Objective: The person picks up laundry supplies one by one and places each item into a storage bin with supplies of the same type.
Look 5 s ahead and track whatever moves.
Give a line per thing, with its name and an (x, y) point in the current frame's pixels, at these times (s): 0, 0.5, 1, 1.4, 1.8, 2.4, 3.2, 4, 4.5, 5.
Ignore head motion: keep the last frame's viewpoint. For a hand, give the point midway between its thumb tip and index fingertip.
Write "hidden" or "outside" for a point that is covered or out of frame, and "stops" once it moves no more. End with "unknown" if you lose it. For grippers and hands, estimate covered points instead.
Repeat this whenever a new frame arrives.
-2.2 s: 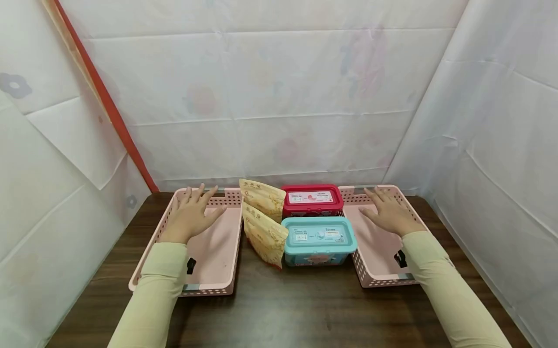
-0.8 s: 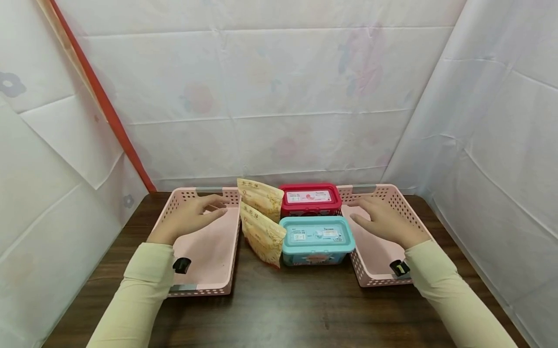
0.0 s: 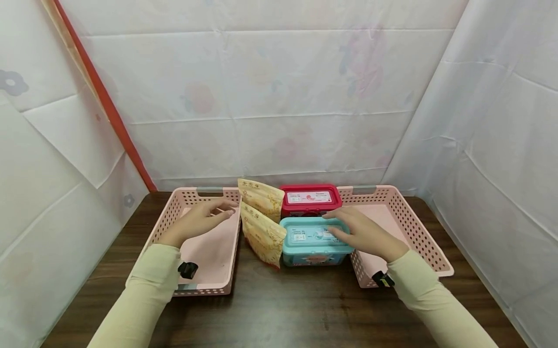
yellow laundry soap pouch: (262, 235) (262, 235) (262, 235) (262, 235) (262, 236) (262, 235) (263, 226) (264, 221) (264, 215) (264, 213)
left hand: (227, 210) (231, 211) (235, 213) (235, 215) (235, 217) (235, 214) (233, 199) (232, 193) (229, 197) (227, 202)
right hand: (319, 226) (291, 237) (276, 245) (275, 249) (273, 249) (272, 247) (274, 239) (280, 230) (289, 215) (288, 208)

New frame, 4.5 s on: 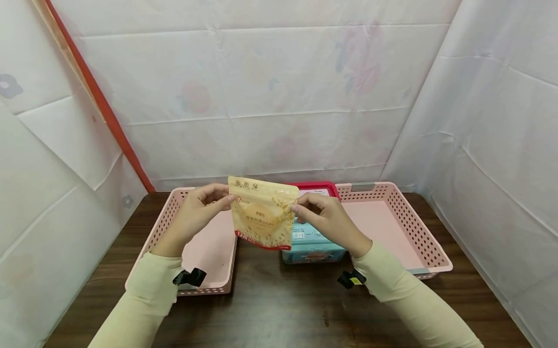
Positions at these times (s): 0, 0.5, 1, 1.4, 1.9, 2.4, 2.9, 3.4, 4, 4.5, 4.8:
yellow laundry soap pouch: (262, 214) (262, 212) (258, 210) (246, 207) (226, 205) (214, 206) (205, 204) (201, 196) stops
left hand: (226, 197) (225, 202) (220, 199) (207, 196) (187, 193) (175, 195) (164, 191) (162, 186) (163, 185) (164, 189) (166, 190)
right hand: (286, 213) (286, 206) (281, 203) (268, 200) (249, 198) (239, 198) (229, 195) (222, 189) (218, 189) (215, 191) (215, 193)

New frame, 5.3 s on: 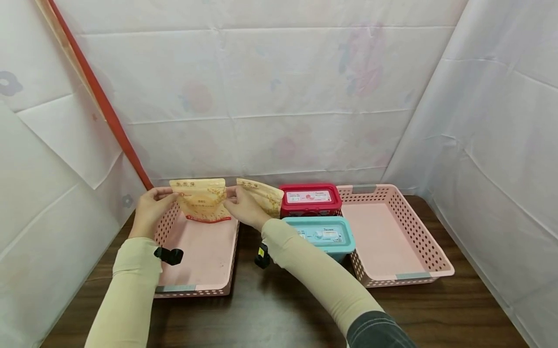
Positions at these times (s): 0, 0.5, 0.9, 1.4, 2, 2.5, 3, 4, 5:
yellow laundry soap pouch: (202, 201) (203, 200) (203, 199) (203, 199) (206, 194) stops
left hand: (166, 192) (167, 190) (170, 188) (169, 188) (163, 189) (163, 189) (166, 189) (170, 190) (214, 198)
right hand: (215, 194) (217, 194) (217, 194) (217, 194) (218, 194) (219, 194) (219, 197) (230, 203) (263, 205)

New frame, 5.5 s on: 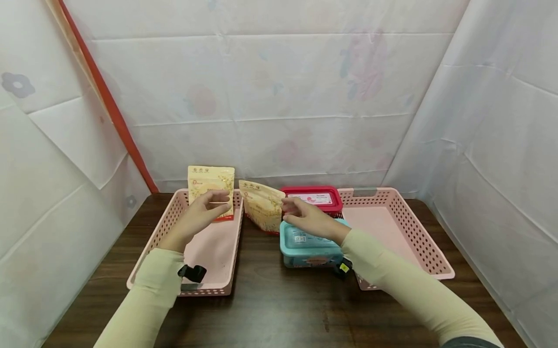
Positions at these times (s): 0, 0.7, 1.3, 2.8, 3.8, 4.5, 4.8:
yellow laundry soap pouch: (262, 206) (262, 206) (262, 206) (263, 204) (263, 205) (263, 195) (262, 191)
left hand: (221, 199) (229, 196) (230, 191) (237, 192) (237, 191) (235, 180) (234, 176)
right hand: (274, 208) (277, 210) (276, 206) (273, 212) (274, 211) (275, 198) (274, 193)

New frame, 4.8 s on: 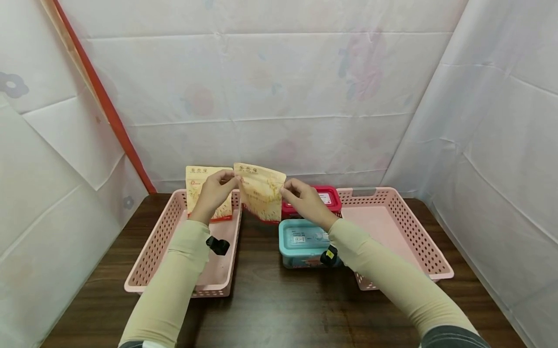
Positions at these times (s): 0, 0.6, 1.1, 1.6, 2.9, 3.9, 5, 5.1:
yellow laundry soap pouch: (260, 192) (260, 185) (261, 181) (263, 185) (267, 191) (232, 193) (201, 200) (200, 200)
left hand: (232, 176) (231, 164) (230, 161) (229, 165) (230, 178) (194, 180) (161, 187) (161, 188)
right hand: (273, 194) (275, 184) (276, 181) (281, 181) (288, 175) (256, 180) (220, 186) (219, 187)

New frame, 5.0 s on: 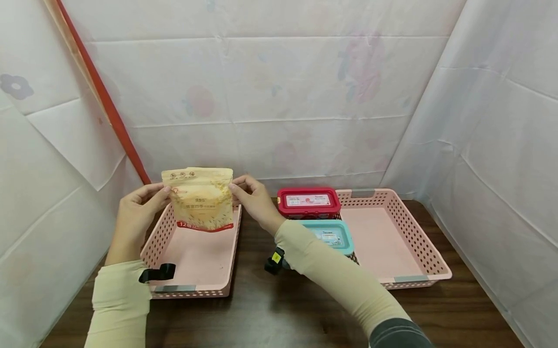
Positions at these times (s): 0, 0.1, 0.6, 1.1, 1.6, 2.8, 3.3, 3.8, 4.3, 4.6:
yellow laundry soap pouch: (201, 200) (200, 200) (199, 204) (201, 208) (201, 209) stops
left hand: (162, 187) (162, 189) (161, 192) (162, 197) (163, 200) (162, 202) (162, 201) (157, 200) (152, 193) (151, 189)
right hand: (221, 187) (220, 187) (215, 192) (216, 196) (214, 199) (211, 204) (214, 200) (217, 196) (216, 192) (219, 192)

